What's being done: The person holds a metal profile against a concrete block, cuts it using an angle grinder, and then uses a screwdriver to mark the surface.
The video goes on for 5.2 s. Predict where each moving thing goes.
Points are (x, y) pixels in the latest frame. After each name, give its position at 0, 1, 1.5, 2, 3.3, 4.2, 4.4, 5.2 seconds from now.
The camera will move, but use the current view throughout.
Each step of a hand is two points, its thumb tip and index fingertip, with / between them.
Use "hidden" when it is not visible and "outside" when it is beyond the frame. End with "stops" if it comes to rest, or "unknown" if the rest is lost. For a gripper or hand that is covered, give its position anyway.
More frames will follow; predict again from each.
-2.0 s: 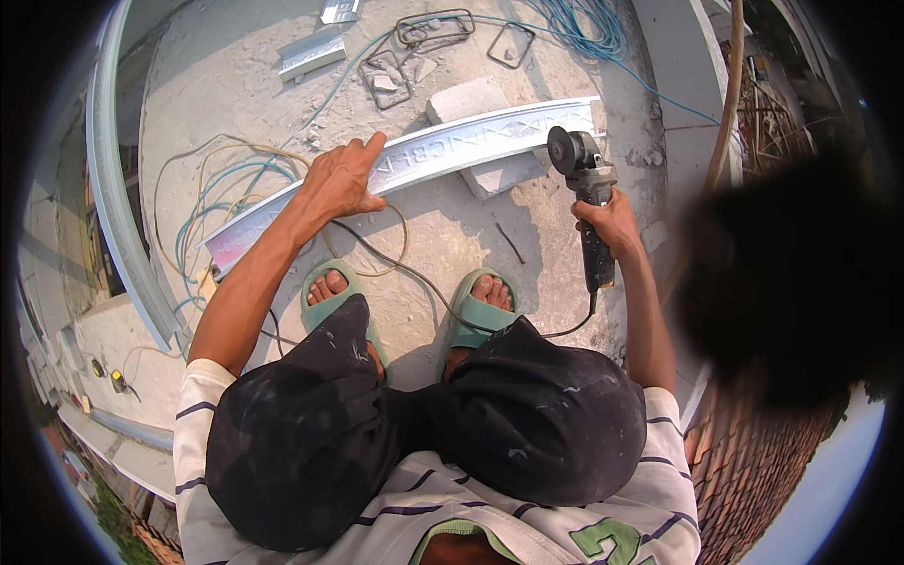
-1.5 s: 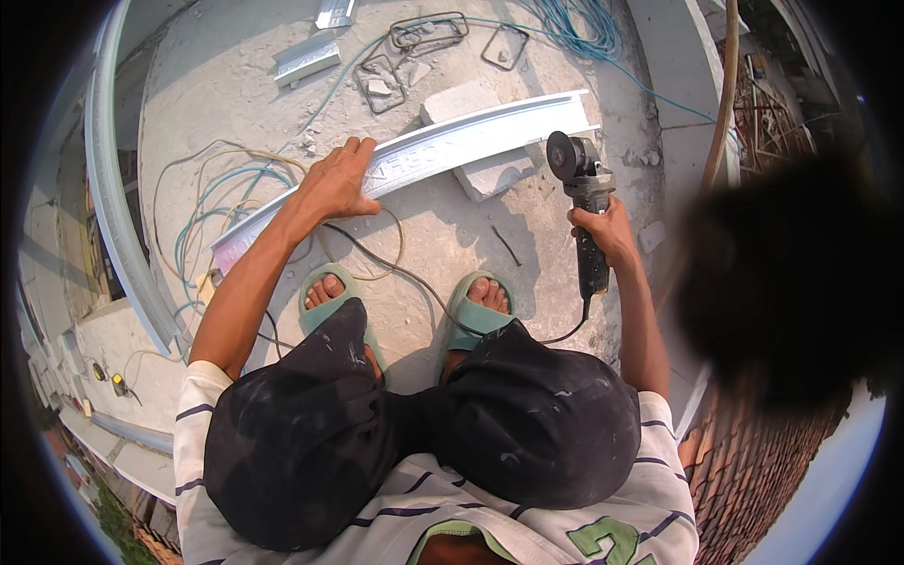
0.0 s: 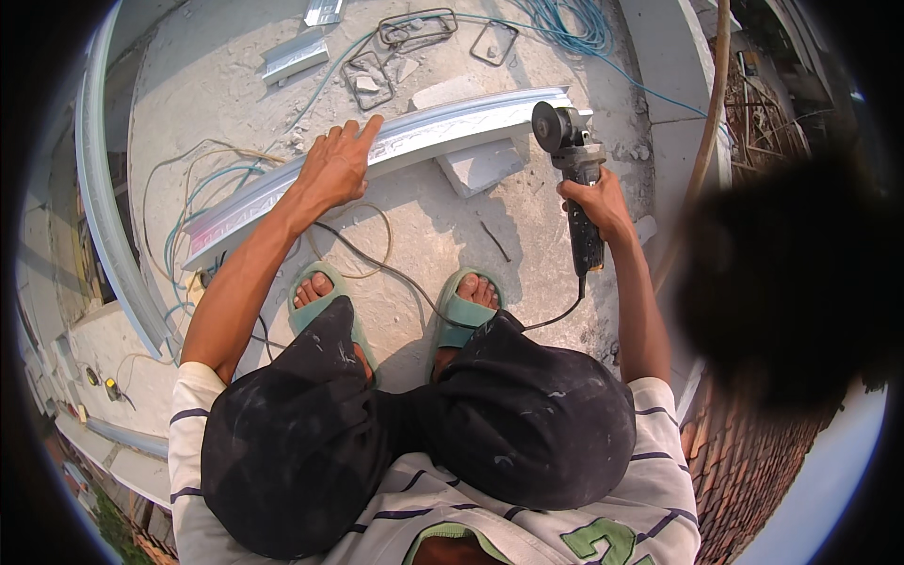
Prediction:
black and grey corded angle grinder: (579, 169) (581, 170) (585, 169) (590, 166) (590, 169) (597, 162) stops
left hand: (354, 179)/(377, 118) (360, 178)/(381, 119) (364, 178)/(384, 117) (372, 178)/(391, 118) (375, 176)/(394, 116) (378, 171)/(397, 117) stops
right hand: (564, 189)/(572, 184) (565, 189)/(575, 182) (569, 190)/(578, 183) (574, 186)/(583, 181) (576, 189)/(584, 184) (581, 184)/(589, 177) stops

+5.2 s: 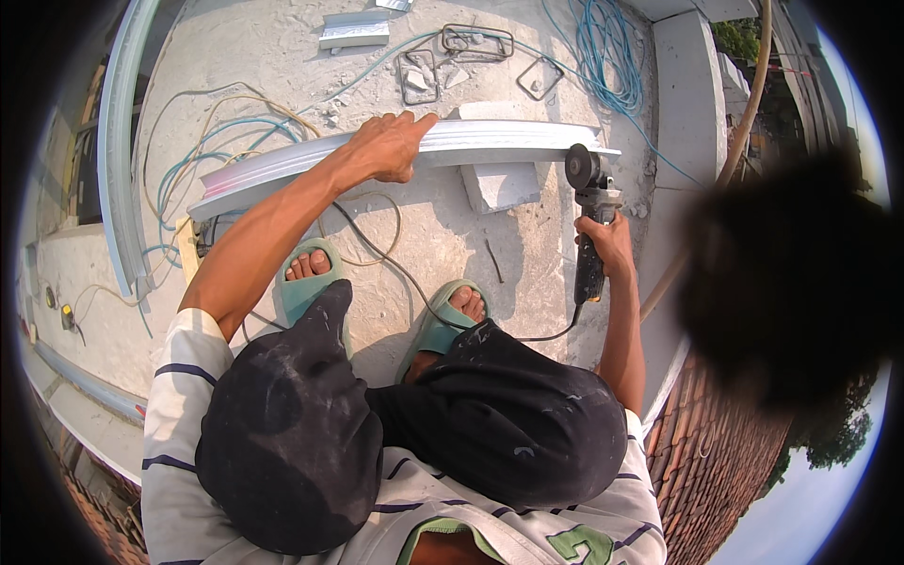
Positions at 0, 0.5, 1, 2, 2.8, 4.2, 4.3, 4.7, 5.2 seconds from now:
black and grey corded angle grinder: (597, 206) (598, 207) (598, 208) (598, 211) (608, 238) (604, 192) stops
left hand: (397, 165)/(429, 120) (400, 167)/(431, 121) (401, 167)/(431, 122) (402, 166)/(433, 123) (399, 180)/(425, 149) (388, 157)/(423, 103) (390, 160)/(423, 106) (397, 132)/(438, 104) (396, 134)/(439, 105)
right hand: (580, 223)/(586, 219) (580, 225)/(588, 221) (581, 225)/(587, 221) (580, 227)/(588, 223) (589, 248)/(594, 244) (587, 205)/(593, 202) stops

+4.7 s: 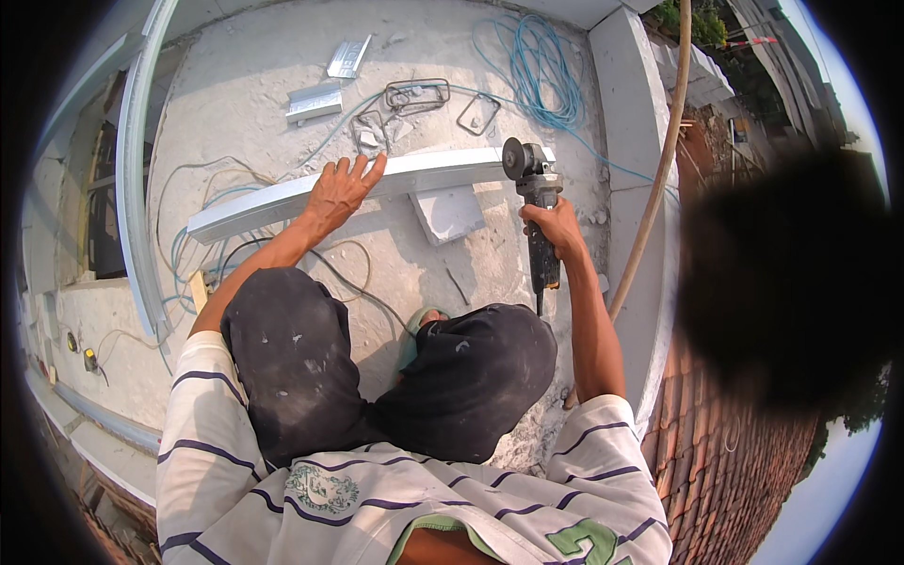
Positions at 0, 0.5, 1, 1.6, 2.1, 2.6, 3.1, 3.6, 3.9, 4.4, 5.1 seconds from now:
left hand: (355, 185)/(381, 155) (354, 186)/(383, 156) (357, 183)/(384, 159) (356, 199)/(384, 160) (359, 186)/(386, 162) (360, 188)/(389, 162) (362, 198)/(390, 161) (363, 203)/(390, 161) (364, 199)/(392, 163) (365, 202)/(393, 163) (368, 206)/(394, 164)

